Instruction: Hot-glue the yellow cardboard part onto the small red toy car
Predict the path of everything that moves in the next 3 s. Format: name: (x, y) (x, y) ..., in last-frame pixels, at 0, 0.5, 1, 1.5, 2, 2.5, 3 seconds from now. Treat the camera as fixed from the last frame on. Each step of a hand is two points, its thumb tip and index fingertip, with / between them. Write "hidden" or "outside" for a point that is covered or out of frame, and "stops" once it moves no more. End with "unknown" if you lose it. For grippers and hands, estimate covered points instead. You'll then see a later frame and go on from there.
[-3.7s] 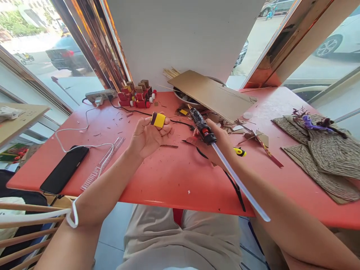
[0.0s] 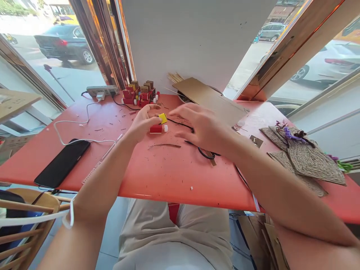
yellow cardboard part: (161, 119) (157, 119) (155, 119) (153, 118) (155, 120) stops
left hand: (161, 120)/(157, 108) (156, 124)/(150, 111) (155, 124)/(151, 109) (154, 122)/(153, 107) (154, 116)/(151, 110) (153, 124)/(153, 113) (153, 126)/(153, 113)
right hand: (175, 132)/(166, 117) (154, 124)/(146, 116) (158, 125)/(147, 114) (157, 124)/(152, 114) (153, 123)/(152, 114) (164, 123)/(158, 115) (159, 122)/(153, 116)

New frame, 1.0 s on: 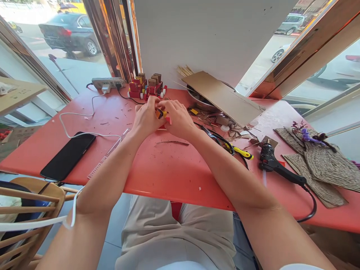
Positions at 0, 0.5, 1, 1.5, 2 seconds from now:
left hand: (163, 119)/(159, 104) (161, 118)/(160, 102) (161, 111)/(158, 105) (160, 120)/(160, 108) (159, 121)/(160, 108)
right hand: (165, 121)/(154, 108) (164, 119)/(159, 109) (160, 119)/(159, 109) (171, 118)/(165, 110) (166, 117)/(160, 112)

